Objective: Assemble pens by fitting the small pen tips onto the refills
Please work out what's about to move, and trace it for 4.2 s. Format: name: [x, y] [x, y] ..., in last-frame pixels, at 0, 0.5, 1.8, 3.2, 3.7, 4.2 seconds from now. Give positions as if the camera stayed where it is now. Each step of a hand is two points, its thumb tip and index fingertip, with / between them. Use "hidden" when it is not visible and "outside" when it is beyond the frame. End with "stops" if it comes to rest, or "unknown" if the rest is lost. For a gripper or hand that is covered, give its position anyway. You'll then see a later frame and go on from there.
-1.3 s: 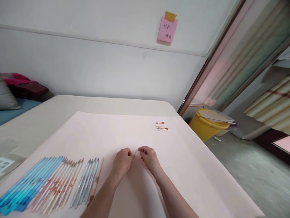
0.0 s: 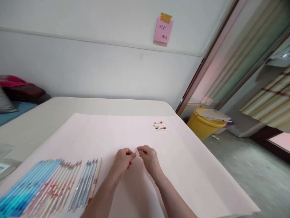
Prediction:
peach pen with brown end: [134, 153] [136, 151] [129, 164] [127, 175] [99, 188] hidden
left hand: [136, 153]/[134, 157] [137, 151]/[135, 157] [129, 144]/[129, 139] [128, 147]/[128, 139] [147, 175]/[155, 171] [141, 174]/[148, 172]
right hand: [141, 151]/[137, 149] [141, 150]/[138, 146] [131, 162]/[130, 161] [128, 163]/[127, 164] [116, 181]/[112, 176] unknown

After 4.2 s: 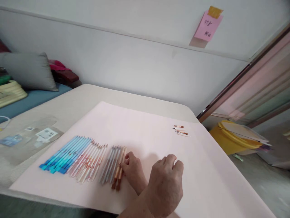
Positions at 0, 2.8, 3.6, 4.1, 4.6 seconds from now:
left hand: [174, 171]/[183, 171] [182, 165]/[180, 165] [182, 165]/[180, 165] [182, 165]/[180, 165] [176, 162]/[176, 152]

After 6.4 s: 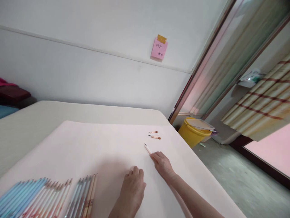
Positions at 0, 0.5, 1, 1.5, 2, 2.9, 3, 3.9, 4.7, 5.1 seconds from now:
white pen refill with dark tip: [148, 150] [140, 158] [130, 161] [127, 163] [128, 163] [128, 163] [128, 163] [130, 162] [123, 163] [123, 167]
pale peach pen barrel: [150, 153] [142, 158] [137, 159] stops
left hand: [141, 182]/[143, 178] [141, 183]/[142, 179] [140, 182]/[140, 178] [138, 181]/[139, 178] [138, 182]/[139, 179] [139, 183]/[139, 179] [139, 181]/[139, 177] [137, 164]/[136, 167] [112, 157]/[112, 157] [116, 156]/[115, 156]
right hand: [154, 156]/[150, 157] [152, 152]/[150, 151] [142, 157]/[139, 156] [151, 140]/[150, 138] [157, 142]/[154, 142] [152, 142]/[149, 144] [151, 146]/[149, 148] [139, 161]/[139, 165] [131, 170]/[129, 173] [131, 172]/[130, 174]

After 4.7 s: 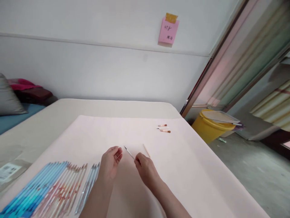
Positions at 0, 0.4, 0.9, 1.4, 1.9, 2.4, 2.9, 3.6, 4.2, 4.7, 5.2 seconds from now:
white pen refill with dark tip: [130, 154] [130, 157] [133, 155] [133, 155] [132, 155] [132, 157] [132, 156] [140, 156] [158, 163] stops
left hand: [119, 147]/[119, 147] [122, 147]/[121, 147] [127, 147]/[126, 150] [127, 145]/[127, 146] [127, 146]/[127, 144] [127, 145]/[128, 146] [126, 146]/[128, 145] [119, 146]/[119, 145] [126, 148]/[126, 147] stops
right hand: [137, 160]/[135, 163] [137, 162]/[136, 164] [141, 160]/[138, 161] [139, 161]/[136, 164] [138, 162]/[136, 165] [137, 163]/[134, 166] [138, 163]/[135, 166] [148, 161]/[145, 163] [173, 169]/[167, 170] stops

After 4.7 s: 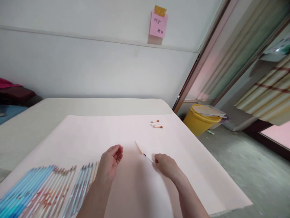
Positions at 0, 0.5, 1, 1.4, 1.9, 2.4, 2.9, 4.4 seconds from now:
white pen refill with dark tip: [150, 159] [150, 159] [146, 156] [144, 152] [137, 155] [133, 158] [131, 155] [128, 157]
pale peach pen barrel: [139, 148] [139, 148] [137, 145] [136, 144] [126, 146] [125, 152] [123, 150] [122, 147]
left hand: [119, 146]/[120, 145] [118, 146]/[119, 145] [119, 146]/[119, 145] [119, 146]/[120, 145] [121, 143]/[122, 144] [124, 145]/[124, 145] [129, 148]/[131, 149] [126, 148]/[120, 145]
right hand: [161, 165]/[158, 167] [161, 164]/[157, 166] [152, 159]/[148, 156] [149, 155]/[145, 154] [142, 157]/[139, 159] [135, 159]/[133, 160] [134, 155]/[132, 152] [132, 154]/[131, 159]

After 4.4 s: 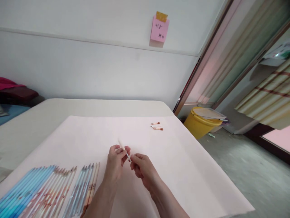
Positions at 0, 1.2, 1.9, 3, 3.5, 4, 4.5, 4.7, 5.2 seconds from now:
white pen refill with dark tip: [129, 159] [131, 156] [131, 156] [129, 156] [129, 156] [131, 153] stops
pale peach pen barrel: [123, 148] [122, 147] [121, 148] [121, 148] [119, 150] [119, 148] [113, 147] [120, 148] [114, 145]
left hand: [127, 150]/[121, 146] [124, 145]/[123, 145] [123, 145]/[122, 148] [121, 144]/[122, 143] [118, 145]/[117, 149] [119, 144]/[120, 147] [115, 143]/[114, 146] [120, 144]/[121, 146] [116, 143]/[116, 143]
right hand: [133, 155]/[132, 161] [135, 157]/[135, 160] [133, 158]/[134, 161] [132, 157]/[130, 162] [133, 158]/[131, 162] [134, 153]/[134, 161] [137, 156]/[138, 161] [134, 155]/[136, 161] [139, 154]/[140, 159]

